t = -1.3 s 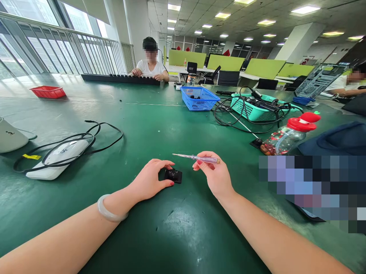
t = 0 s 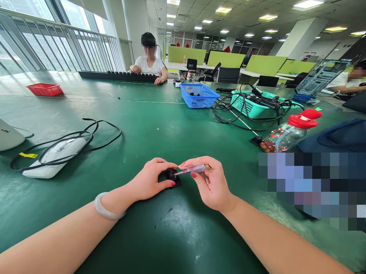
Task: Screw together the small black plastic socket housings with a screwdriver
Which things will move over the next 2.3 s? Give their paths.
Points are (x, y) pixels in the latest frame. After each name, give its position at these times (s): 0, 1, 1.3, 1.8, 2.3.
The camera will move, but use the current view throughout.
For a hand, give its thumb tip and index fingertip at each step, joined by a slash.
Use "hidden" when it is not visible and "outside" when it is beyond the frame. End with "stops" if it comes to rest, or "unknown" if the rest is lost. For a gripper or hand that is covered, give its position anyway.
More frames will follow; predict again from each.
clear-handled screwdriver: (192, 170) (196, 170) (197, 166) stops
right hand: (196, 174)/(197, 162) (197, 173)/(199, 162) (194, 168)/(200, 156) (200, 167)/(205, 156) (198, 167)/(202, 156)

